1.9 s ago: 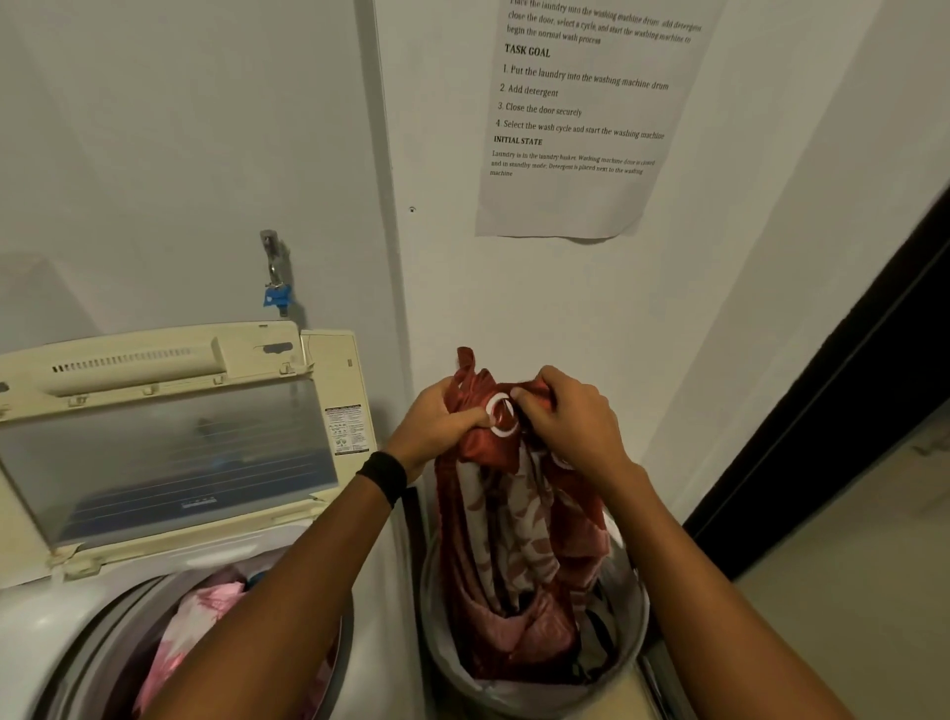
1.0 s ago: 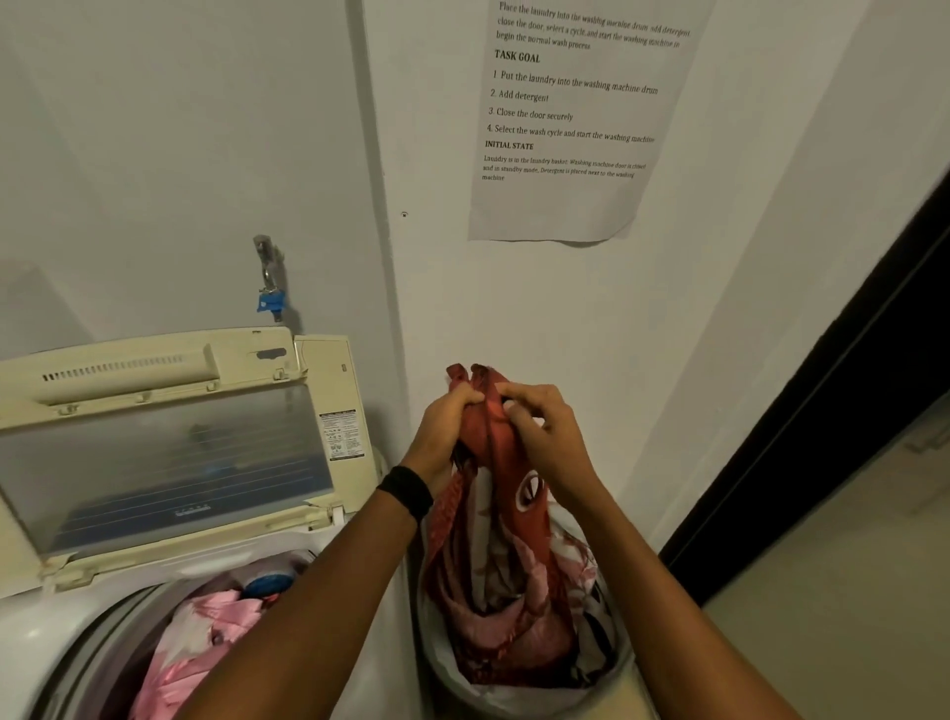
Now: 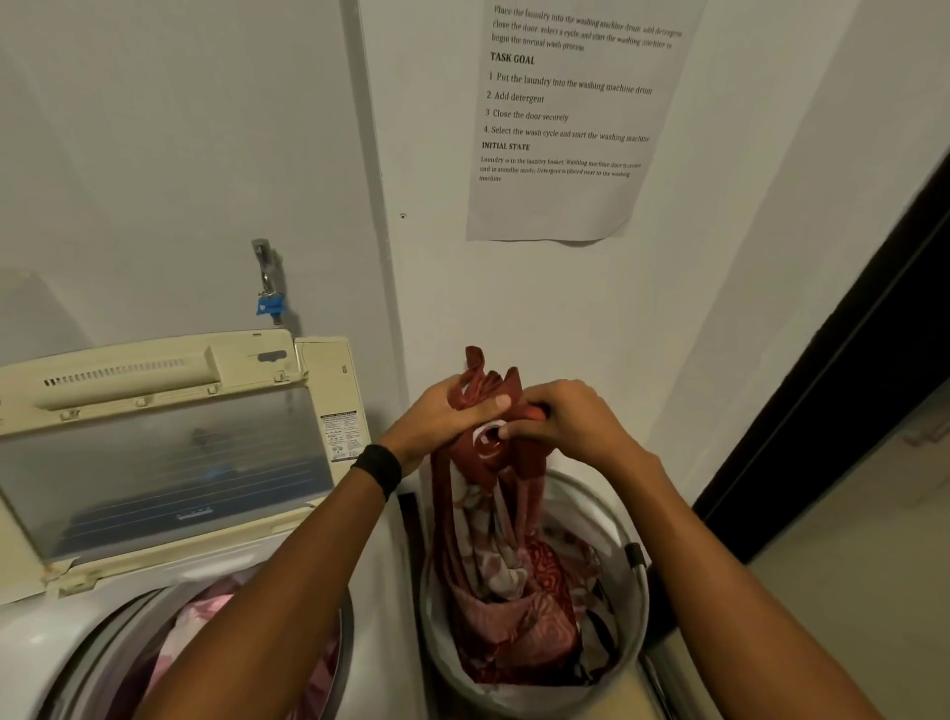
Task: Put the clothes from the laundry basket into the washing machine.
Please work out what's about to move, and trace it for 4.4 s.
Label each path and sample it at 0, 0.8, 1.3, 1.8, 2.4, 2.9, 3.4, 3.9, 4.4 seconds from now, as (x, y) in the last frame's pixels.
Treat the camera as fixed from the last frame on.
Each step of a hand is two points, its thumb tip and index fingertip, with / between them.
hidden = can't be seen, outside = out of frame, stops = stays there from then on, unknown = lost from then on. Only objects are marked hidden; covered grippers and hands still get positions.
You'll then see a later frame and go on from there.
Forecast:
red patterned curtain: (502, 527) (510, 527) (515, 535) (526, 470) (532, 497) (533, 488) (541, 477) (525, 475) (530, 437)
left hand: (510, 399)/(505, 389) (505, 385)/(489, 383) (523, 417)/(500, 389) (544, 330)/(538, 316) (520, 372)/(501, 355) (520, 389)/(496, 345) (471, 391)/(438, 363) (536, 387)/(487, 350) (521, 332)/(479, 303)
right hand: (499, 428)/(528, 427) (500, 410)/(521, 422) (517, 425)/(544, 418) (471, 498)/(480, 445) (536, 393)/(538, 363) (542, 425)/(535, 349) (575, 396)/(582, 375) (526, 388)/(514, 349) (520, 484)/(524, 460)

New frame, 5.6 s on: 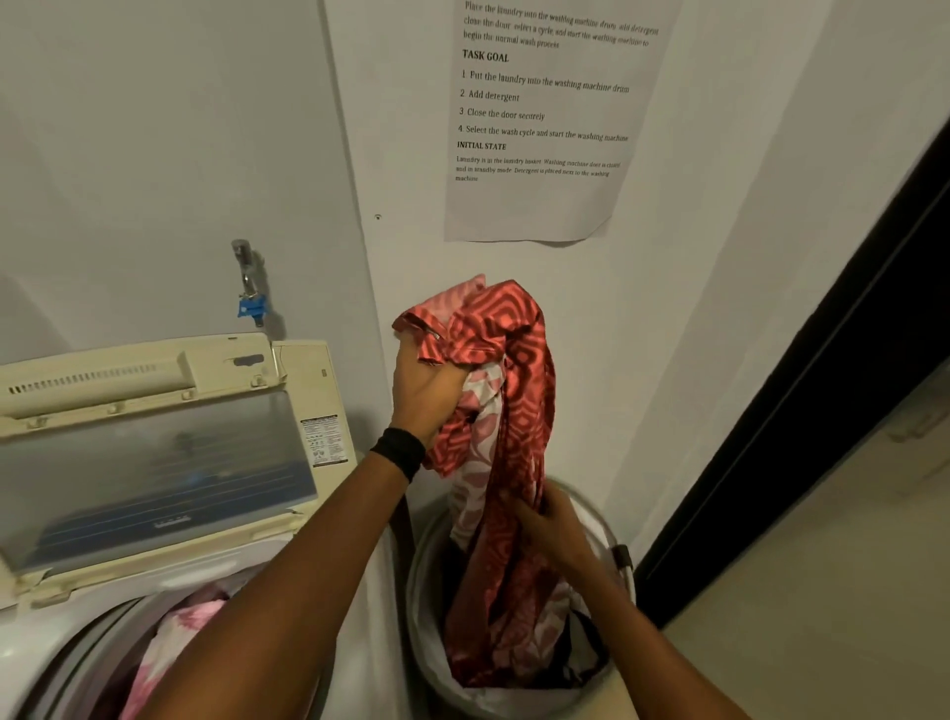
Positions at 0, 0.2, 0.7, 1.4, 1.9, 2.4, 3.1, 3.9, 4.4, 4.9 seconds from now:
red patterned curtain: (502, 430) (519, 436) (517, 434) (522, 427) (503, 420) (529, 448) (514, 424) (521, 421) (508, 415) (509, 417)
left hand: (480, 336)/(450, 318) (467, 360)/(430, 348) (477, 422)/(475, 357) (514, 383)/(482, 365) (485, 372)/(449, 353) (515, 424)/(491, 372) (487, 367)/(463, 355) (521, 394)/(487, 368) (498, 394)/(474, 378) (482, 378)/(446, 355)
right hand: (502, 497)/(507, 480) (560, 402)/(553, 396) (528, 372)/(537, 356) (534, 408)/(518, 398) (529, 512)/(526, 512) (555, 376)/(578, 357) (504, 500)/(541, 437) (537, 373)/(527, 356) (525, 403)/(541, 366) (555, 473)/(549, 484)

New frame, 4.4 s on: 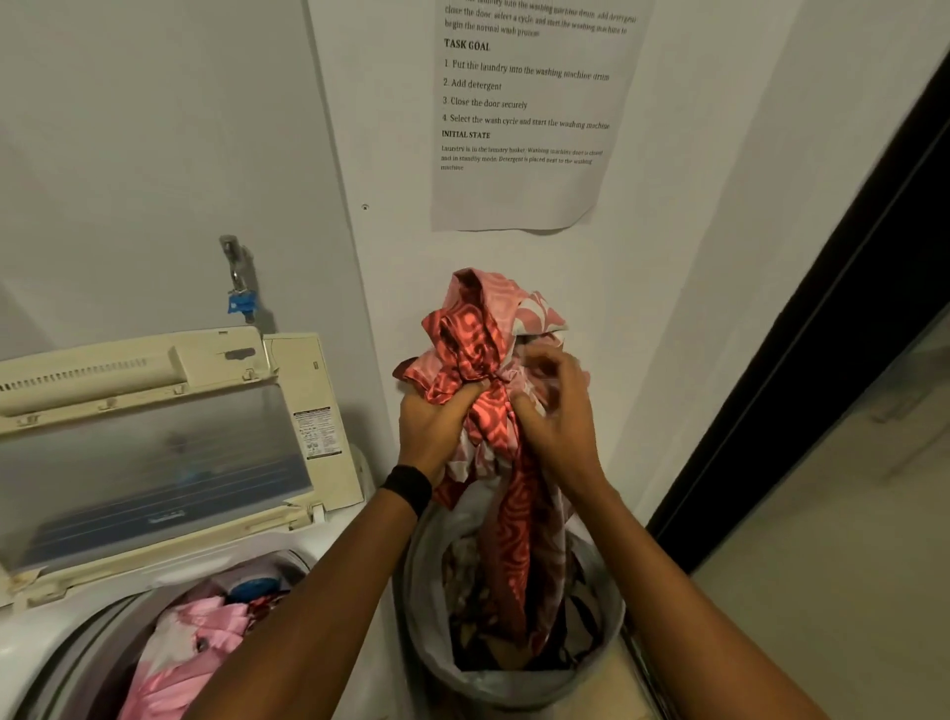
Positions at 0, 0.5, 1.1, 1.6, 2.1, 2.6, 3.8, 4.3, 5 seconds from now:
red patterned curtain: (497, 401) (500, 403) (451, 378) (232, 521) (173, 620) (248, 650) (266, 662) (245, 677) (235, 661)
left hand: (488, 380)/(464, 366) (471, 365)/(436, 344) (440, 392)/(387, 359) (200, 576)/(143, 559) (129, 652)/(99, 629) (196, 646)/(156, 622) (222, 649)/(215, 600) outside/(206, 632) (213, 652)/(214, 594)
right hand: (514, 388)/(529, 352) (545, 457)/(540, 468) (455, 387)/(470, 353) (213, 568)/(249, 500) (133, 635)/(178, 582) (221, 677)/(250, 645) outside/(277, 713) (252, 670)/(243, 633) (204, 675)/(228, 598)

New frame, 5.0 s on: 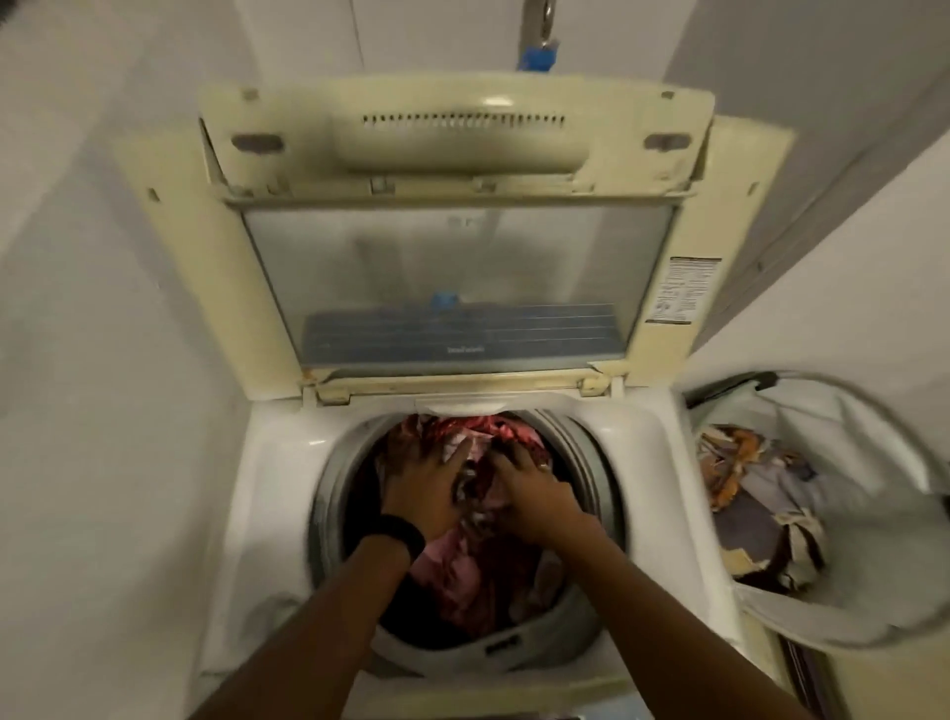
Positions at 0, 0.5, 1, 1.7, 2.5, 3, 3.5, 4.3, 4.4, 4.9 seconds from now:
red patterned curtain: (478, 497) (457, 468) stops
beige and lavender patterned sheet: (760, 505) (760, 505) (760, 505) (752, 505) (880, 526) outside outside outside outside outside
left hand: (479, 493)/(469, 434) (698, 483)/(687, 421) (850, 483)/(827, 455) (783, 473)/(773, 466) (905, 433)/(890, 432) outside outside outside outside outside
right hand: (481, 515)/(489, 444) (701, 501)/(721, 435) (879, 494)/(863, 471) (778, 458)/(772, 459) (947, 432)/(933, 419) outside outside outside outside outside

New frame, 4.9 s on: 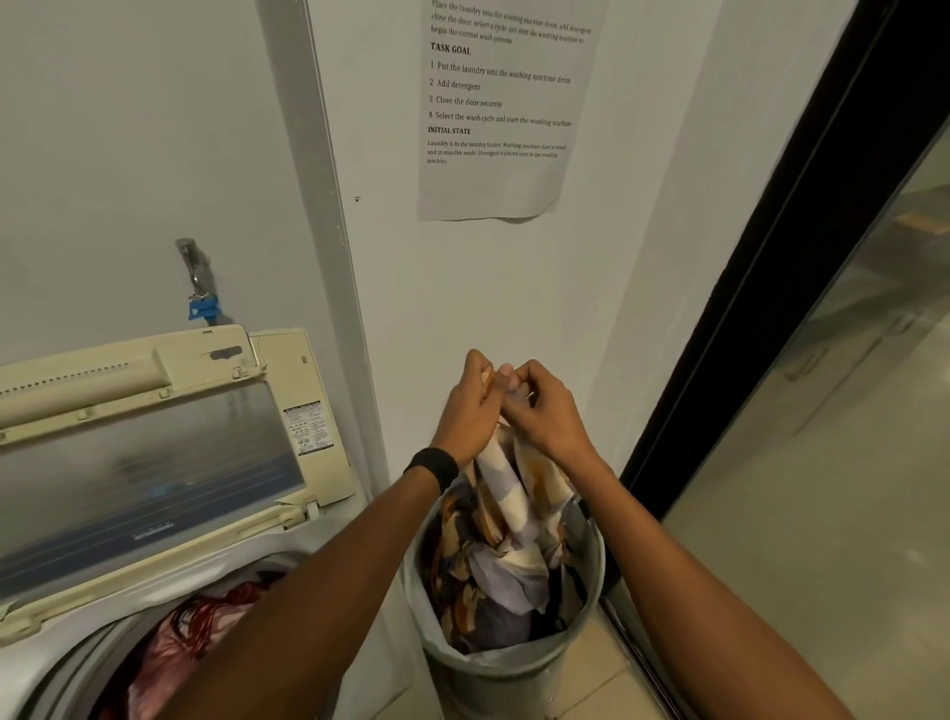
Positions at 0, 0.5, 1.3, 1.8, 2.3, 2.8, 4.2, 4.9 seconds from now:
beige and lavender patterned sheet: (508, 534) (504, 512) (519, 460) (510, 493) (508, 479) (488, 477) (490, 486) (499, 470)
left hand: (504, 366)/(488, 383) (506, 363)/(503, 364) (466, 311)/(471, 341) (492, 337)/(493, 363) (464, 318)/(462, 342) (480, 337)/(492, 342) (460, 325)/(467, 341) (501, 295)/(488, 310)
right hand: (497, 384)/(510, 393) (527, 385)/(534, 402) (581, 303)/(587, 320) (499, 358)/(506, 378) (582, 349)/(578, 364) (504, 341)/(512, 352) (550, 405)/(539, 428) (500, 308)/(508, 324)

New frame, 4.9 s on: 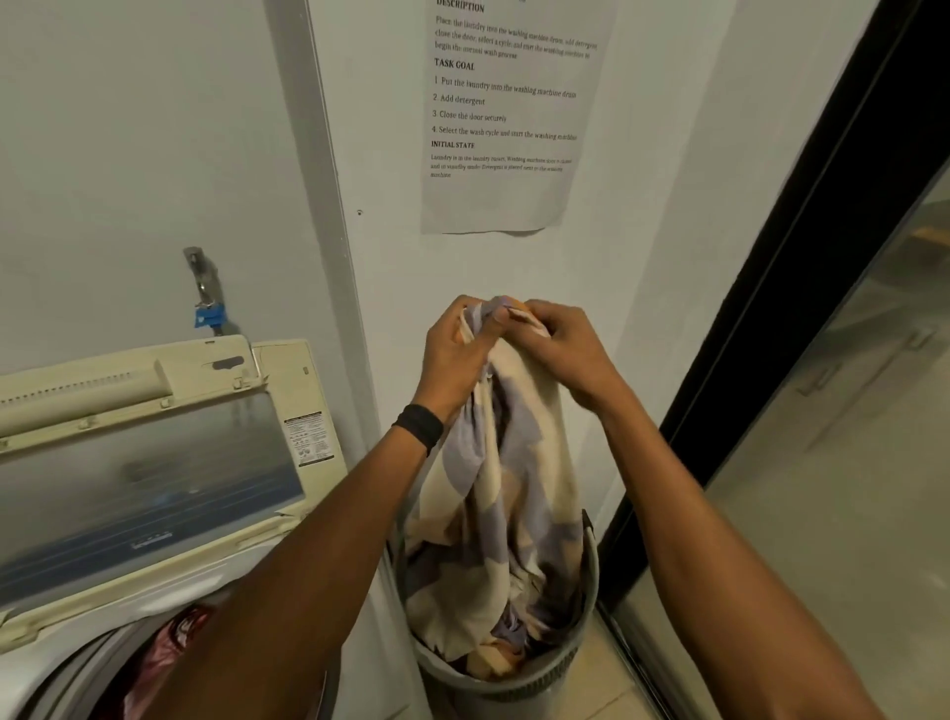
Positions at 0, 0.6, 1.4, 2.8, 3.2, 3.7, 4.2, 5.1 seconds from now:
beige and lavender patterned sheet: (497, 490) (511, 480) (495, 490) (503, 496) (499, 486) (496, 503) (504, 472) (502, 480)
left hand: (503, 310)/(490, 325) (448, 314)/(460, 318) (446, 332)/(439, 342) (536, 336)/(515, 311) (449, 323)/(446, 323) (494, 334)/(490, 333) (442, 319)/(438, 321) (447, 320)/(438, 316)
right hand: (501, 323)/(510, 339) (579, 346)/(582, 344) (556, 383)/(563, 392) (507, 313)/(513, 329) (569, 375)/(586, 396) (502, 359)/(507, 354) (578, 307)/(573, 320) (589, 361)/(583, 370)

